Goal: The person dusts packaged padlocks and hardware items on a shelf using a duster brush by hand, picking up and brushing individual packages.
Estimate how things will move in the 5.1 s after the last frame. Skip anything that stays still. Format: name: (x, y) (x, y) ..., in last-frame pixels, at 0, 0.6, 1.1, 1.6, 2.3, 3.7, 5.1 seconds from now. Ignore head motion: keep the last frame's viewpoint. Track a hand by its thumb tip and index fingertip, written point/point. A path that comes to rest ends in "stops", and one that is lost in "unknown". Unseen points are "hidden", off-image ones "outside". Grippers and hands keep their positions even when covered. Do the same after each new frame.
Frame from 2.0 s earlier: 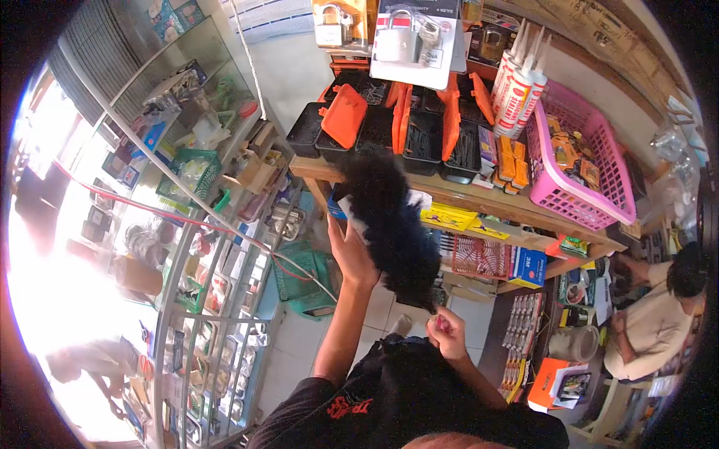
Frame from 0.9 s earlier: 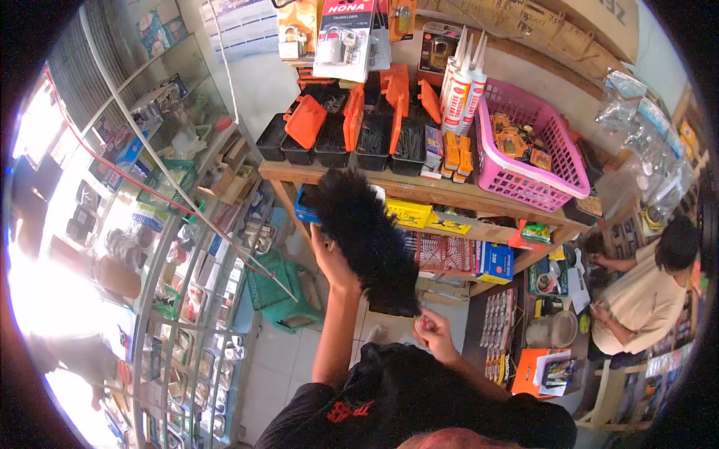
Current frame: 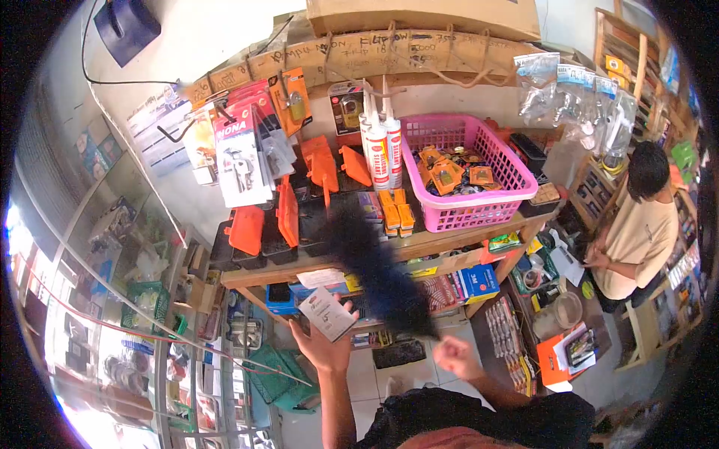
black feather duster with pink handle: (380, 273) (476, 154) (468, 163) stops
brass padlock on orange card: (327, 313) (329, 310) (330, 303) (328, 175) (294, 116) (295, 101) (295, 101)
left hand: (291, 321)/(320, 294) (310, 304)/(326, 291) (331, 298)/(321, 282) (291, 248)/(238, 187) (265, 143)/(241, 108) (278, 157)/(257, 124) (458, 222)/(451, 196)
right hand: (438, 358)/(435, 340) (507, 189)/(513, 171) (472, 196)/(487, 156) (337, 193)/(323, 164) (304, 107)/(301, 98) (345, 162)/(357, 133) (446, 179)/(447, 161)

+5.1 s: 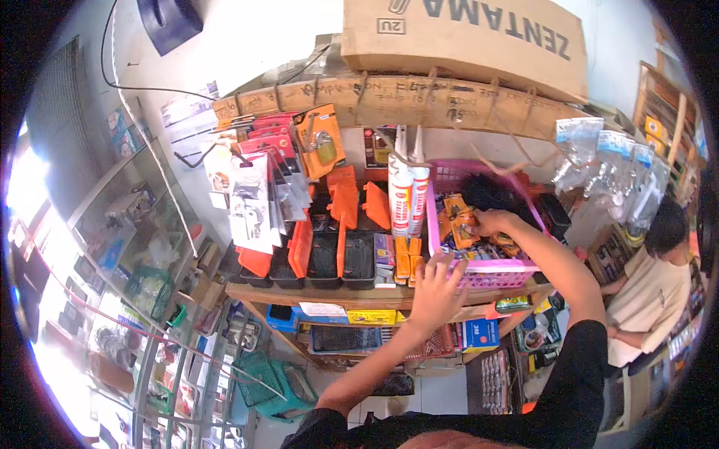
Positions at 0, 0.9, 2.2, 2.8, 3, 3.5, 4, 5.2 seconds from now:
black feather duster with pink handle: (503, 204) (503, 204) (503, 204) (486, 209) (480, 200) (435, 265) (380, 279) (355, 266)
brass padlock on orange card: hidden (477, 206) (435, 327) (387, 331) (368, 328) (337, 307) (318, 283) hidden
left hand: (466, 287)/(465, 261) (467, 284)/(460, 258) (418, 305)/(457, 317) (365, 315)/(404, 318) (348, 310)/(386, 317) (319, 285)/(355, 297) (303, 252)/(341, 260) (317, 222)/(348, 211)
right hand: (466, 235)/(471, 214) (477, 209)/(485, 192) (558, 270)/(567, 252) (532, 246)/(542, 251) (542, 274)/(537, 284) (420, 363)/(428, 352) (372, 358)/(369, 356) (383, 347)/(385, 356)

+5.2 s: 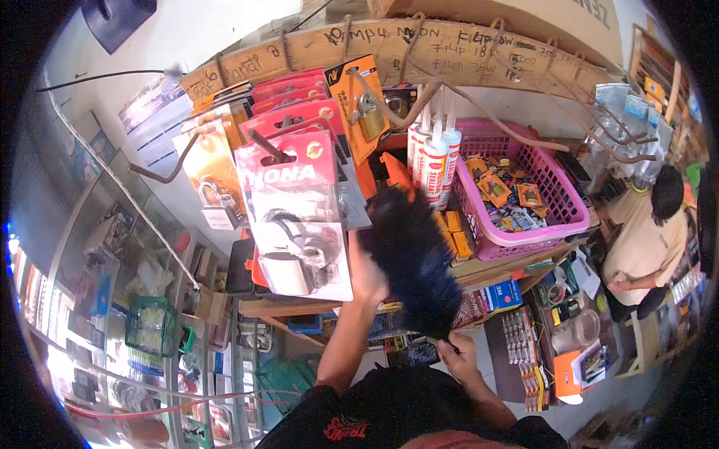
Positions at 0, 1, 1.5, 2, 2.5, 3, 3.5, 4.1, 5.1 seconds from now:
black feather duster with pink handle: (413, 264) (436, 286) (438, 291) (414, 289) (434, 288) (431, 303) (424, 307) (416, 301) (440, 286)
left hand: (356, 216)/(394, 197) (380, 222)/(427, 210) (380, 228)/(423, 220) (375, 232)/(424, 223) (372, 237)/(416, 224) (367, 231)/(431, 219) (364, 221)/(439, 222) (371, 226)/(434, 229) (395, 230)/(443, 216)
right hand: (442, 340)/(445, 349) (431, 344)/(428, 359) (430, 353)/(427, 365) (426, 368)/(433, 381) (429, 360)/(431, 373) (427, 363)/(428, 379) (430, 376)/(440, 385) (431, 370)/(437, 383) (446, 371)/(450, 382)

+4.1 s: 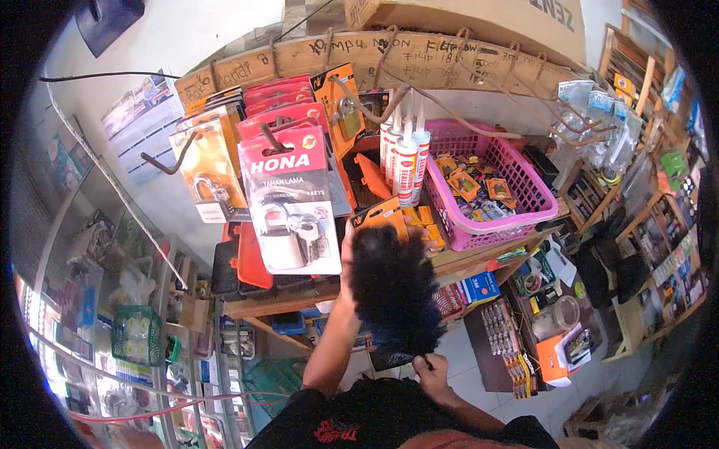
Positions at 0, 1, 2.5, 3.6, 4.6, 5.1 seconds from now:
black feather duster with pink handle: (395, 292) (416, 276) (423, 279) (414, 275) (393, 296) (446, 262)
brass padlock on orange card: (380, 220) hidden (377, 231) hidden (396, 226) (405, 243)
left hand: (350, 218)/(407, 219) (373, 219)/(415, 206) (364, 230)/(401, 215) (370, 236)/(414, 223) (358, 217)/(429, 219) (370, 224)/(413, 213)
right hand: (415, 357)/(423, 370) (430, 356)/(435, 367) (423, 362)/(432, 373) (425, 360)/(428, 376) (417, 359)/(423, 374) (439, 345)/(441, 361)

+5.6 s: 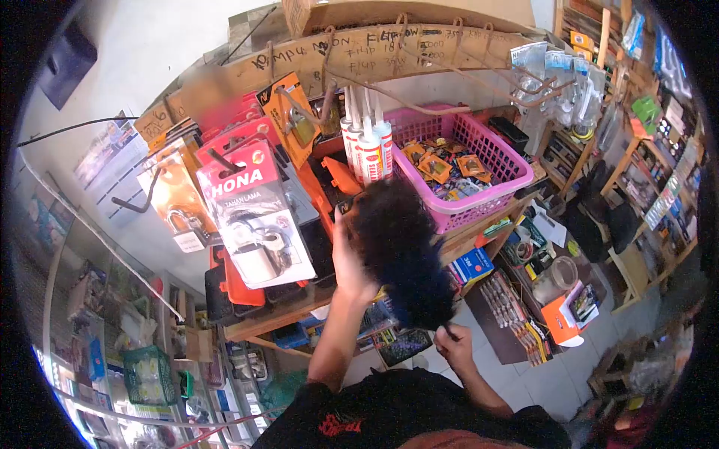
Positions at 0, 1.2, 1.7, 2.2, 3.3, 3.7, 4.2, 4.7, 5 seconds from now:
black feather duster with pink handle: (402, 254) (413, 243) (410, 237) (390, 239) (397, 249) (421, 236) (423, 236) (419, 223) (411, 231)
brass padlock on orange card: (351, 216) hidden hidden (407, 199) (388, 212) (381, 216) (378, 210) (379, 215) (378, 222)
left hand: (344, 209)/(380, 190) (354, 201)/(383, 190) (361, 193)/(402, 182) (362, 190)/(403, 177) (364, 202)/(404, 194) (361, 192)/(399, 183) (352, 183)/(392, 170) (348, 188)/(389, 171) (348, 198)/(386, 180)
right hand: (435, 333)/(440, 348) (439, 321)/(439, 340) (444, 312)/(445, 330) (437, 309)/(437, 321) (437, 317)/(439, 332) (441, 316)/(447, 328) (442, 311)/(446, 326) (443, 297)/(445, 314) (434, 308)/(438, 321)

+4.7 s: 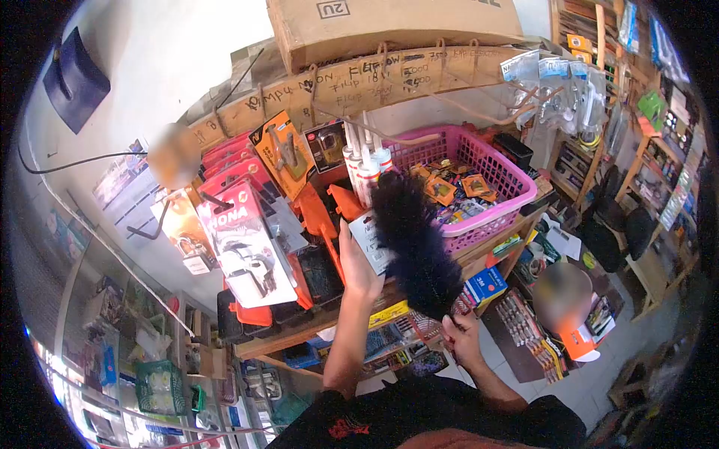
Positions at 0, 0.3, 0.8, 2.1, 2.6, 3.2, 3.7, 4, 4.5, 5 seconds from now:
black feather duster with pink handle: (416, 247) (408, 255) (426, 251) (423, 260) (476, 170) (471, 189) stops
brass padlock on orange card: (372, 241) (372, 248) (383, 246) (378, 249) (373, 283) (355, 307) (358, 296) (374, 301) (363, 256) (348, 237)
left hand: (342, 217)/(380, 199) (344, 226)/(379, 208) (343, 232)/(377, 215) (343, 230)/(380, 215) (346, 264)/(377, 248) (328, 289)/(354, 263) (369, 302)/(347, 267) (393, 317)/(348, 271) (386, 318)/(304, 246) (376, 301)/(276, 226)
right hand: (444, 319)/(446, 335) (435, 329)/(439, 343) (446, 328)/(447, 339) (456, 331)/(459, 348) (503, 230)/(500, 190) (483, 213)/(493, 183) (446, 312)/(437, 283) (395, 324)/(381, 293) (388, 265)/(383, 216) (354, 265)/(354, 215)

